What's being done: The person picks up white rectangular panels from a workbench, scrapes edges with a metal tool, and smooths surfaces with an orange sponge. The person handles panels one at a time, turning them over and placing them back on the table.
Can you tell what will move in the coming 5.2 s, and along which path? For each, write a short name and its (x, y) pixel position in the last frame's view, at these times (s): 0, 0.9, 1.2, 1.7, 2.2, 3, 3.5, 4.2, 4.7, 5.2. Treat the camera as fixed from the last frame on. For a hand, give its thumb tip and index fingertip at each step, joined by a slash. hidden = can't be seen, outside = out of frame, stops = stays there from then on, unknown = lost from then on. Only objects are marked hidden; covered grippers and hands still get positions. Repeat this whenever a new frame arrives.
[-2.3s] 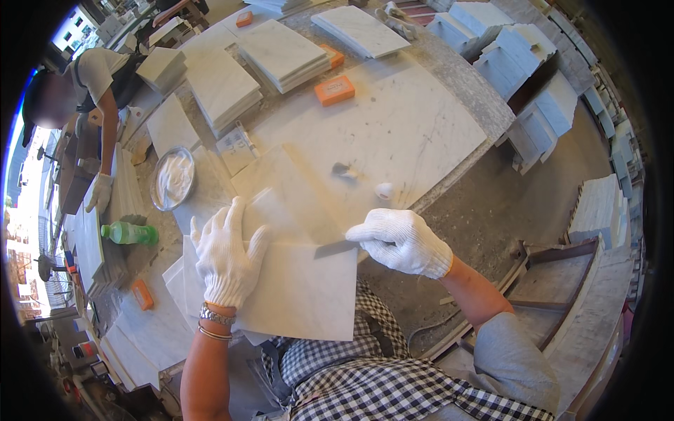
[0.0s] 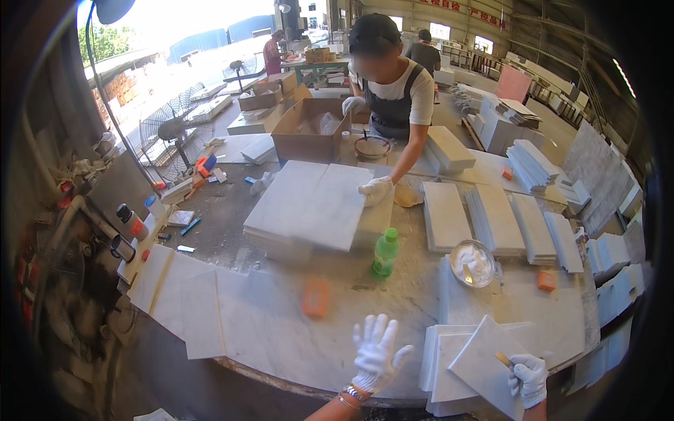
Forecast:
flat metal scraper blade: (505, 361) (504, 362) (500, 363) (495, 365) (489, 365) (486, 363) (486, 369) (522, 364) stops
left hand: (407, 348)/(389, 322) (347, 346)/(323, 330) (343, 345)/(320, 329) (337, 341)/(318, 323) (364, 211)/(360, 210) (443, 324)/(443, 300) (454, 243)/(446, 248) (534, 370)/(523, 363) (525, 374)/(512, 376) (523, 369)/(513, 369)
right hand: (517, 367)/(513, 362) (517, 368)/(511, 365) (513, 369)/(507, 366) (508, 370)/(503, 367) (503, 370)/(497, 366) (500, 369)/(493, 362) (503, 375)/(496, 366) (517, 387)/(528, 366) stops

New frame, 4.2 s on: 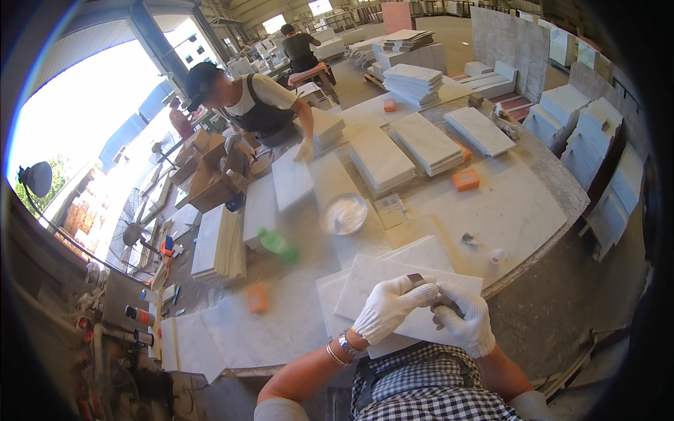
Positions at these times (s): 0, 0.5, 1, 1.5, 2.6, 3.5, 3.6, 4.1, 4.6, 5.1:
flat metal scraper blade: (423, 286) (420, 290) (426, 290) (414, 286) (429, 302) (468, 301) (479, 294) (518, 283) (527, 281) (478, 278)
left hand: (433, 290)/(431, 284) (429, 296)/(426, 301) (417, 293)/(422, 293) (408, 294)/(416, 295) (406, 284)/(414, 286) (459, 291)/(454, 290) (449, 286)/(443, 277) (436, 312)/(411, 273) (475, 340)/(482, 297) (414, 288)/(403, 254)
right hand: (438, 311)/(436, 285) (435, 313)/(433, 286) (437, 311)/(439, 284) (426, 311)/(424, 286) (442, 321)/(440, 293) (474, 319)/(476, 292) (484, 316)/(487, 289) (519, 303)/(521, 284) (526, 301)/(529, 283) (496, 288)/(493, 275)

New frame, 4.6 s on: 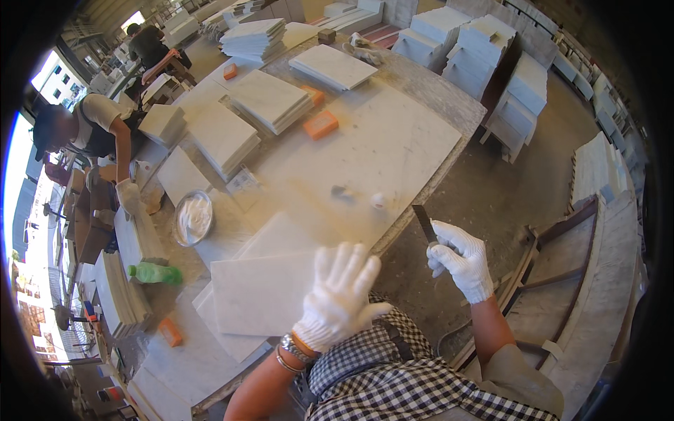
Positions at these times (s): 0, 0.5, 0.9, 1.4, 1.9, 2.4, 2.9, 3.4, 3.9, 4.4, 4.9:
flat metal scraper blade: (425, 224) (359, 240) (351, 248) (349, 250) (349, 253) (349, 256) (354, 251) (353, 251) (355, 250) (349, 251) (352, 245)
left hand: (384, 309)/(371, 260) (292, 272)/(265, 238) (294, 279)/(267, 242) (294, 280)/(265, 242) (290, 280)/(262, 242) (299, 279)/(268, 244) (303, 274)/(272, 241) (303, 269)/(274, 238) (301, 271)/(272, 241) (297, 273)/(268, 240) (291, 275)/(264, 242)
right hand: (433, 248)/(429, 225) (386, 245)/(377, 232) (382, 251)/(370, 242) (383, 253)/(372, 244) (385, 256)/(370, 247) (380, 258)/(370, 252) (382, 253)/(371, 245) (378, 255)/(367, 247) (381, 253)/(370, 245) (374, 255)/(364, 247) (379, 249)/(367, 239)

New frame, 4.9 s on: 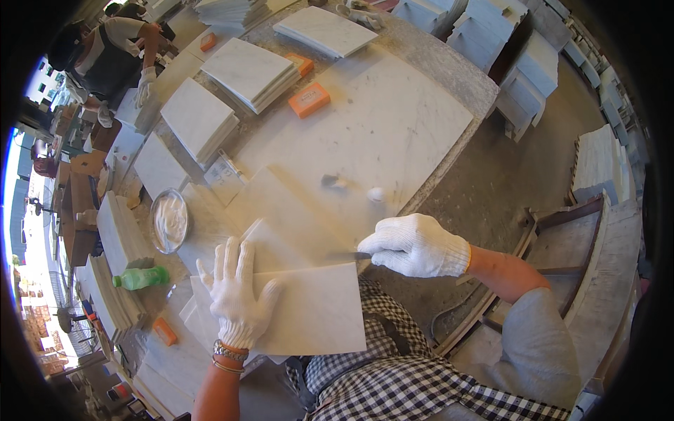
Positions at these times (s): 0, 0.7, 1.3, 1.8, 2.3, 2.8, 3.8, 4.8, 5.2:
white rectangular marble panel: (284, 309) (284, 311) (284, 314) (282, 318) (281, 320) (281, 320) (281, 315) (307, 296) (289, 309)
flat metal scraper blade: (345, 255) (342, 263) (331, 258) (327, 287) (331, 291) (337, 272) (343, 268) (334, 278) (372, 239)
left hand: (279, 283)/(246, 247) (279, 286)/(245, 247) (274, 293)/(242, 253) (277, 299)/(239, 261) (274, 305)/(239, 262) (276, 300)/(240, 260) (279, 291)/(243, 250) (266, 283)/(240, 245) (282, 277)/(249, 241)
right hand: (376, 260)/(363, 249) (374, 267)/(362, 257) (358, 255)/(343, 252) (348, 270)/(332, 274) (352, 272)/(336, 277) (374, 271)/(355, 253) (382, 271)/(361, 261) (355, 272)/(343, 267) (388, 240)/(379, 234)

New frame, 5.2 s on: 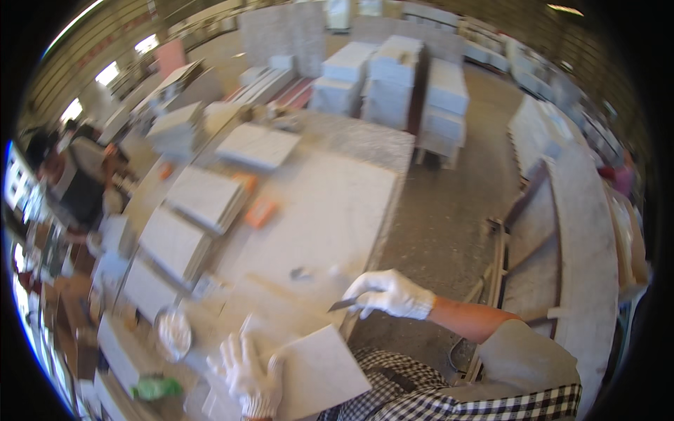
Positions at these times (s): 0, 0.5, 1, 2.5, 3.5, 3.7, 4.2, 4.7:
white rectangular marble panel: (298, 381) (290, 369) (291, 372) (295, 386) (295, 381) stops
flat metal scraper blade: (343, 304) (183, 320) (198, 284) hidden hidden hidden hidden hidden
orange sanding sponge: (260, 213) (260, 213) (260, 213) (259, 217) (329, 311) (323, 322) (344, 317) (347, 312)
left hand: (282, 356)/(247, 336) (289, 339)/(258, 324) (287, 343)/(257, 327) (286, 370)/(253, 348) (276, 362)/(246, 339) (274, 362)/(245, 340) (275, 359)/(263, 346) (279, 358)/(265, 344)
right hand: (356, 300)/(348, 298) (198, 316)/(190, 312) (210, 288)/(204, 274) (272, 222)/(258, 211) (332, 323)/(306, 314) (330, 325)/(309, 315) (346, 321)/(332, 290) (350, 336)/(340, 297)

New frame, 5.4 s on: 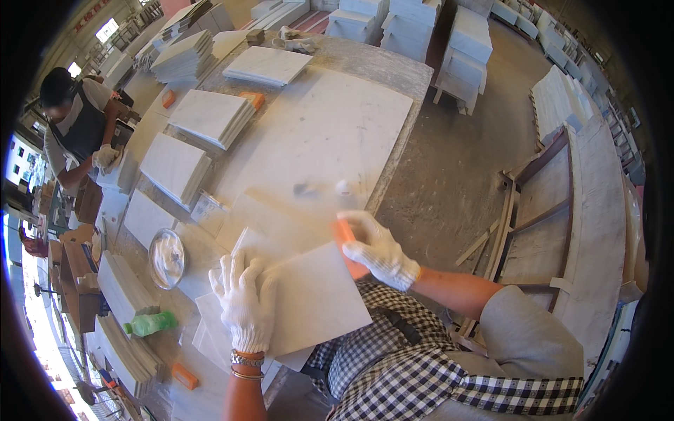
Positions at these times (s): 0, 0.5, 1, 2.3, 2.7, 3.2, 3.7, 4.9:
orange sanding sponge: (352, 248) (388, 294) (364, 240) (349, 241) (327, 238) (351, 256) (315, 242) (347, 243)
left hand: (269, 282)/(257, 267) (274, 281)/(259, 265) (299, 348)/(257, 313) (294, 314)/(251, 279) (286, 319)/(247, 276) (281, 322)/(244, 280) (278, 322)/(243, 278) (278, 317)/(242, 276)
right hand: (350, 256)/(348, 224) (373, 284)/(369, 253) (380, 230)/(345, 211) (353, 249)/(329, 225) (335, 251)/(313, 222) (337, 257)/(319, 231) (324, 249)/(308, 236) (345, 249)/(321, 229)

